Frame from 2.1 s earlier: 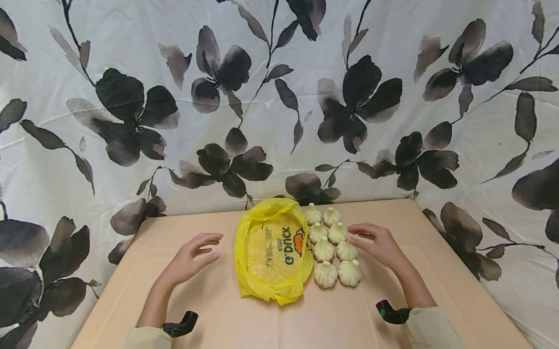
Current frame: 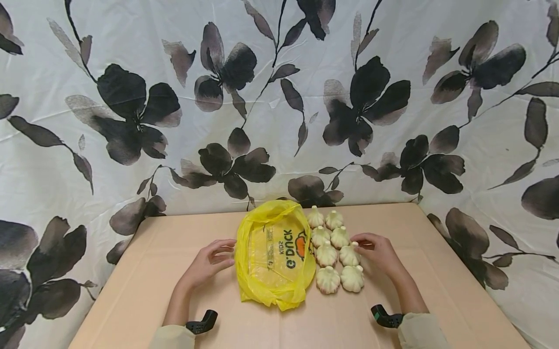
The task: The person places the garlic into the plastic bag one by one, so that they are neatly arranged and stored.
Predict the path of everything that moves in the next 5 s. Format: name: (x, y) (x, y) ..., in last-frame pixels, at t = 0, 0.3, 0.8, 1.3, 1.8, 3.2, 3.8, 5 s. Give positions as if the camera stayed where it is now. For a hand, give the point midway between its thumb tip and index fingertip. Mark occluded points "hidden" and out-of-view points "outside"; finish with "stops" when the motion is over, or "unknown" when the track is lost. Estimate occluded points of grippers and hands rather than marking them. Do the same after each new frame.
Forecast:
white garlic bulb: (349, 256) (349, 256) (350, 254) (349, 249) (343, 245) (306, 243) (296, 250) (274, 268)
left hand: (232, 253) (232, 252) (233, 252) (235, 253) (237, 254) (239, 256) (238, 258) (236, 265)
right hand: (352, 246) (353, 245) (356, 243) (355, 238) (348, 234) (308, 232) (297, 238) (275, 256)

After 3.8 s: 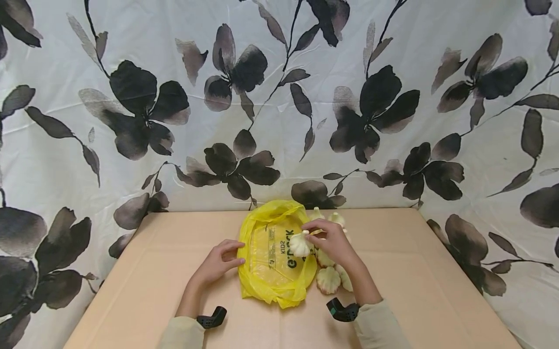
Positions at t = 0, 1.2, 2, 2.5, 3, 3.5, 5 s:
white garlic bulb: (300, 245) (279, 262) (273, 258) (272, 259) (269, 264) (259, 273) (250, 283)
right hand: (302, 234) (280, 251) (272, 247) (270, 248) (266, 255) (257, 263) (255, 268)

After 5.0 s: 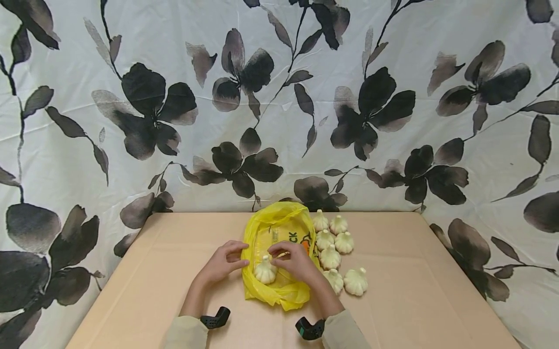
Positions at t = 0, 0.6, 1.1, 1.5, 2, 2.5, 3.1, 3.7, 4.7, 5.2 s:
right hand: (268, 258) (273, 257) (276, 255) (279, 253) (286, 252) (290, 252) (296, 251) (301, 252) (314, 255) (316, 261)

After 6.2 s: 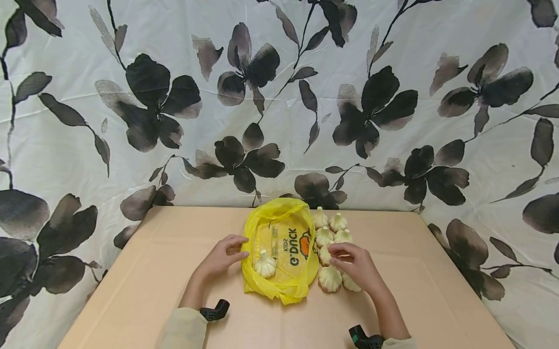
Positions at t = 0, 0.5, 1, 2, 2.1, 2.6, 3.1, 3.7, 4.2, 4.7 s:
white garlic bulb: (329, 279) (329, 279) (329, 279) (327, 277) (327, 278) (322, 284) (324, 276) (318, 265) (304, 262) (299, 272)
left hand: (247, 248) (246, 248) (247, 247) (247, 247) (246, 248) (243, 250) (242, 251) (242, 251) (241, 251) (244, 260)
right hand: (328, 258) (329, 261) (329, 266) (326, 270) (325, 271) (323, 274) (324, 266) (318, 256) (304, 252) (299, 261)

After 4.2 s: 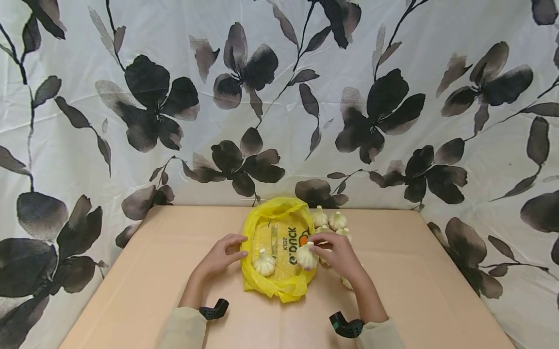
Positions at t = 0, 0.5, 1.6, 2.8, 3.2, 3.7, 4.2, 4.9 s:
white garlic bulb: (307, 257) (302, 265) (290, 277) stops
left hand: (245, 247) (248, 256) stops
right hand: (307, 247) (302, 255) (289, 267) (289, 264) (292, 263) (296, 259) (303, 257) (315, 258)

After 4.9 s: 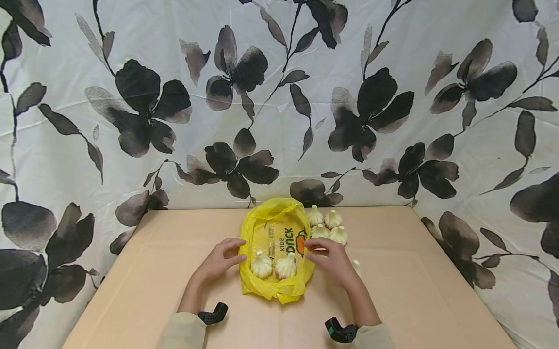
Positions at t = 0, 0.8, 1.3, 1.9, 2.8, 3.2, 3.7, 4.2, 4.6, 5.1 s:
white garlic bulb: (355, 269) (355, 269) (355, 269) (355, 269) (355, 269) (355, 269) (355, 269) (341, 279) (340, 278) (337, 276)
right hand: (304, 252) (317, 250) (328, 249) (337, 253) (345, 259) (349, 263) (352, 268) (352, 270) (352, 268) (348, 265)

